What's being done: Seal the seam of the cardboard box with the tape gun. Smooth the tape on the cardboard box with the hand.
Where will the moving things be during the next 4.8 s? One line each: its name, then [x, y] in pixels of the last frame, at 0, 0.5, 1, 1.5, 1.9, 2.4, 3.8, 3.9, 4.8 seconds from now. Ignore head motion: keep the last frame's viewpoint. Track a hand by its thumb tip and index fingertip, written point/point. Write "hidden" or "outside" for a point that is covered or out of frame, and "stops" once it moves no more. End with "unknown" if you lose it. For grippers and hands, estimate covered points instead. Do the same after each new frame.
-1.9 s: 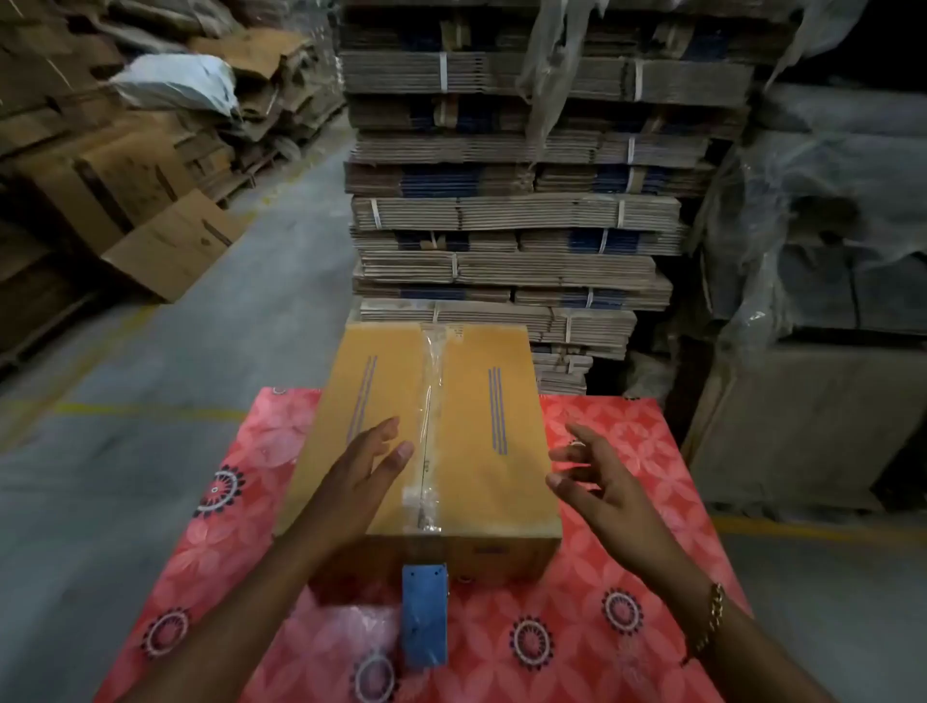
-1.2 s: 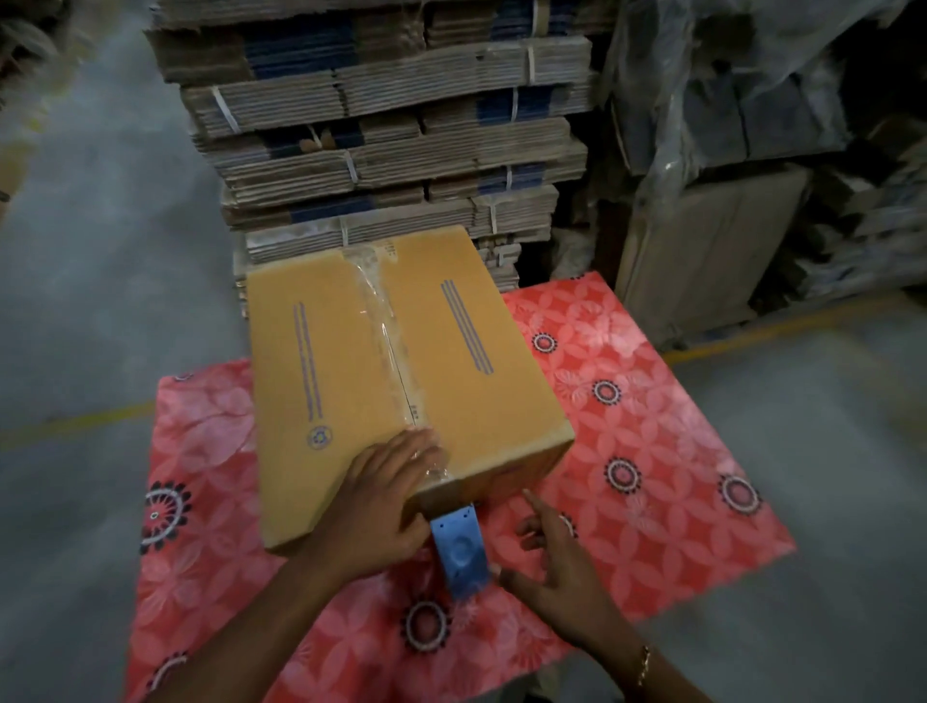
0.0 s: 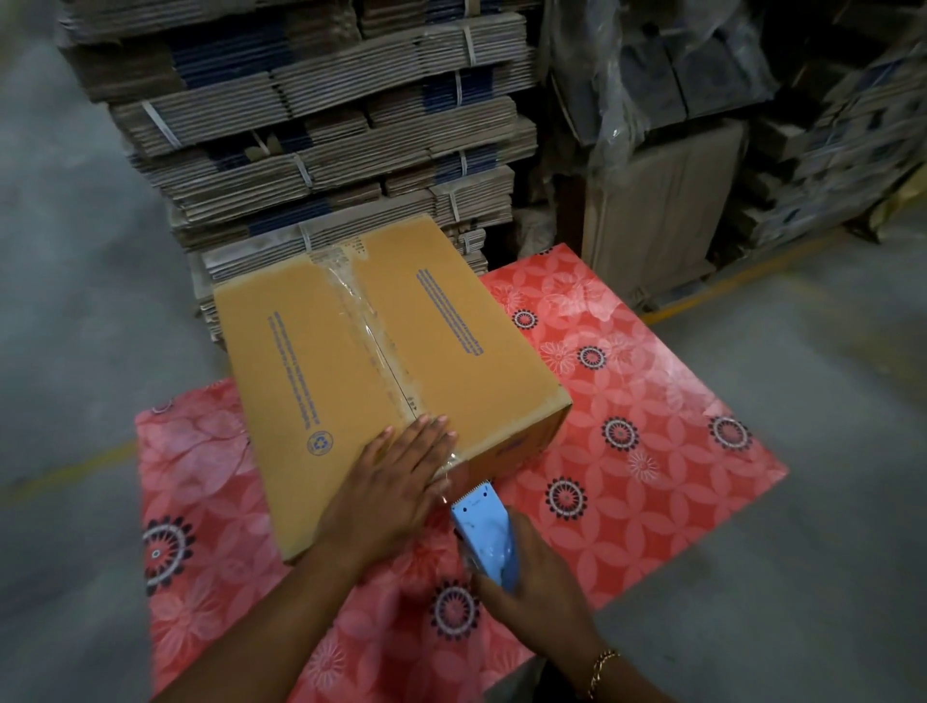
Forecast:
blue tape gun with clear tape roll: [488, 541] [492, 548] [499, 576] [487, 559] stops
left hand: [441, 477]/[445, 427] [437, 479]/[444, 429] [436, 478]/[444, 427] [438, 478]/[445, 428] [437, 478]/[445, 429] [430, 497]/[445, 428] [438, 474]/[441, 426] [437, 475]/[442, 428] [429, 488]/[443, 428]
right hand: [466, 567]/[487, 518] [471, 554]/[500, 522] [500, 606]/[495, 536] [513, 603]/[475, 557] [468, 469]/[466, 484] [465, 475]/[467, 487] [455, 467]/[457, 406] [456, 464]/[457, 406] [474, 468]/[457, 408]

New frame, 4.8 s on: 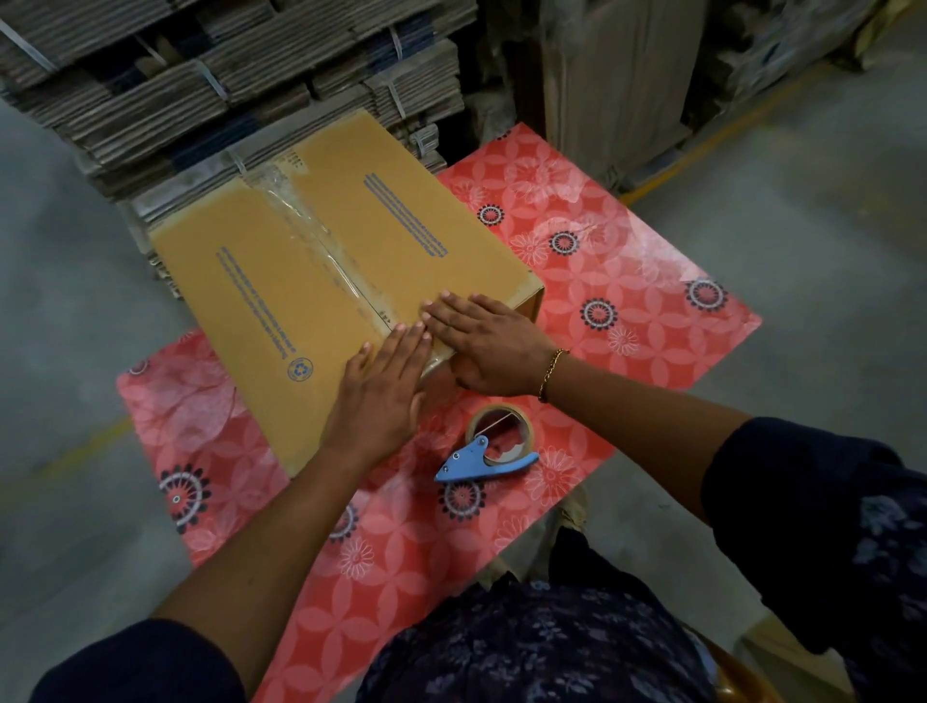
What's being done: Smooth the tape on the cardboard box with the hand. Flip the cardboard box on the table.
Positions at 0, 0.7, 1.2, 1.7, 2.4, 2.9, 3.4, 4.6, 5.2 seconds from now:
brown cardboard box: [339, 280] [339, 280] [339, 280] [339, 280] [339, 280] [339, 280] [354, 284] [250, 355] [253, 373]
left hand: [417, 394]/[420, 335] [423, 387]/[420, 340] [430, 375]/[423, 339] [420, 418]/[420, 336] [421, 388]/[424, 341] [401, 410]/[362, 357] [278, 403]/[278, 411] [173, 500]/[148, 505] [455, 463]/[453, 441]
right hand: [457, 368]/[431, 313] [454, 367]/[429, 317] [435, 363]/[422, 313] [440, 375]/[429, 317] [457, 355]/[422, 315] [457, 346]/[449, 320] [481, 277]/[485, 262] [421, 336]/[438, 323] [508, 435]/[542, 442]

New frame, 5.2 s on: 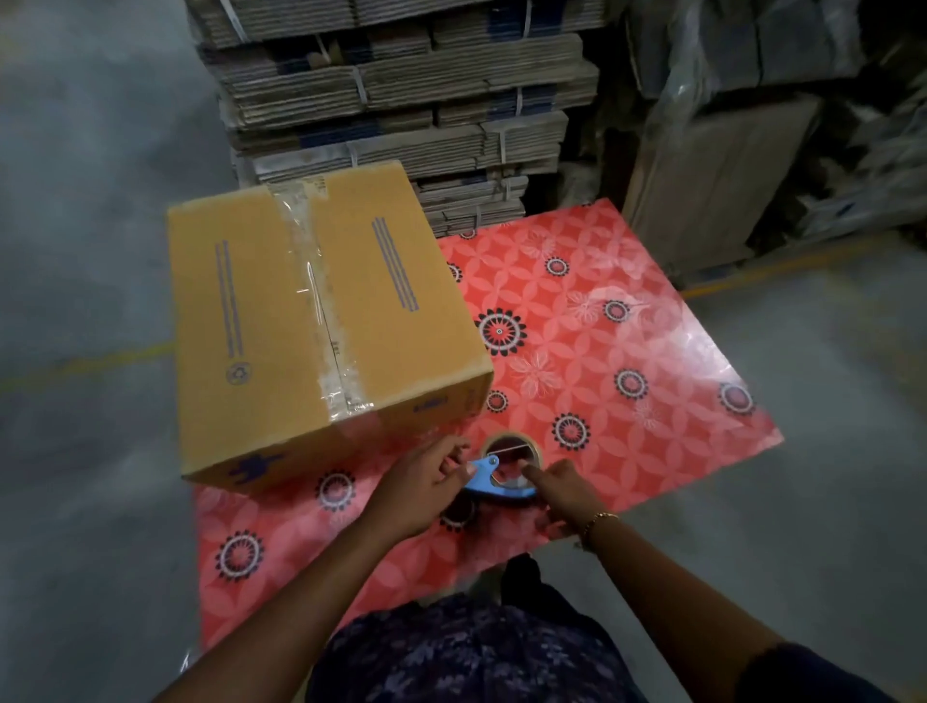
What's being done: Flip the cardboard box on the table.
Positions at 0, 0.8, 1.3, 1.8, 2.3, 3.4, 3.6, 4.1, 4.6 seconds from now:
blue tape gun with clear tape roll: [501, 470] [508, 396] [466, 298] [461, 278] [450, 287] [447, 328] stops
left hand: [471, 466]/[473, 446] [466, 374]/[520, 409] [455, 289]/[498, 281] [458, 273]/[495, 271] [460, 258]/[469, 292] [422, 327]/[416, 327] [412, 337]/[391, 315] [451, 408]/[450, 390] [455, 388]/[453, 388]
right hand: [519, 461]/[547, 481] [540, 344]/[522, 336] [592, 339]/[574, 352] [544, 336]/[541, 362] [504, 361]/[533, 376] [476, 396]/[484, 406] [472, 400]/[482, 412] [471, 398]/[475, 408] [480, 400]/[483, 400]

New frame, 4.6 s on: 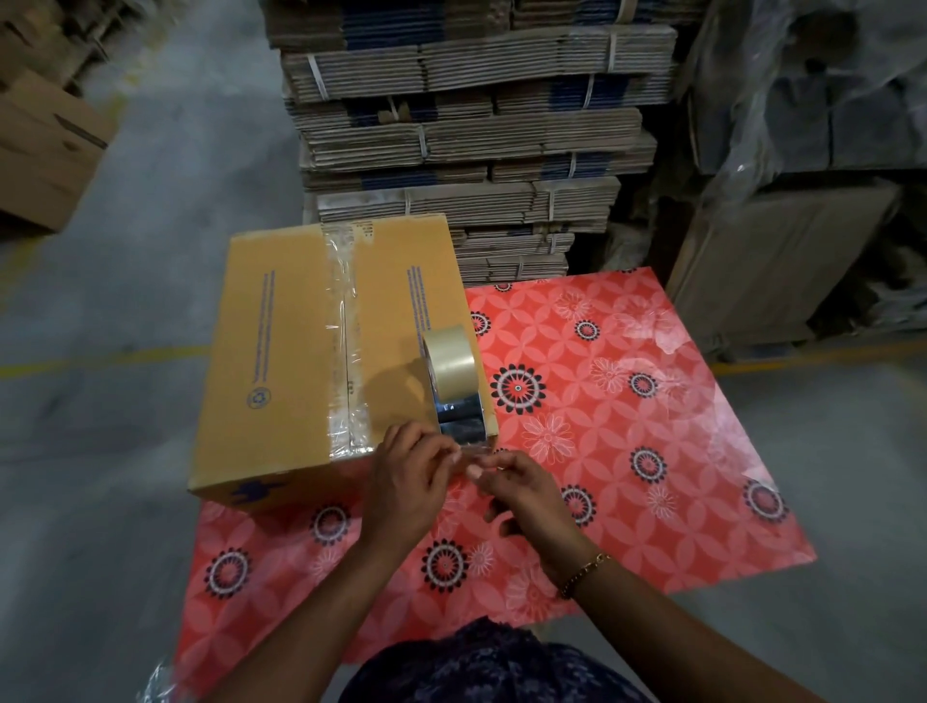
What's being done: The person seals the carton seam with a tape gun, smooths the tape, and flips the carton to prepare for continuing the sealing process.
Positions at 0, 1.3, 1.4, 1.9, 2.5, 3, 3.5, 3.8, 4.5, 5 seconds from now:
left hand: [453, 450]/[452, 449] [456, 447]/[451, 455] [457, 444]/[450, 457] [455, 445]/[450, 456] [462, 447]/[451, 456] [460, 447]/[430, 453] [458, 447]/[441, 441] [450, 449]/[441, 442] [448, 462]/[440, 447] [425, 379]/[438, 372]
right hand: [474, 468]/[480, 467] [493, 444]/[488, 448] [490, 440]/[487, 445] [486, 439]/[485, 447] [480, 444]/[487, 442] [485, 432]/[494, 440] [470, 443]/[471, 466] [479, 447]/[469, 460] [491, 455]/[475, 463] [489, 362]/[480, 359]

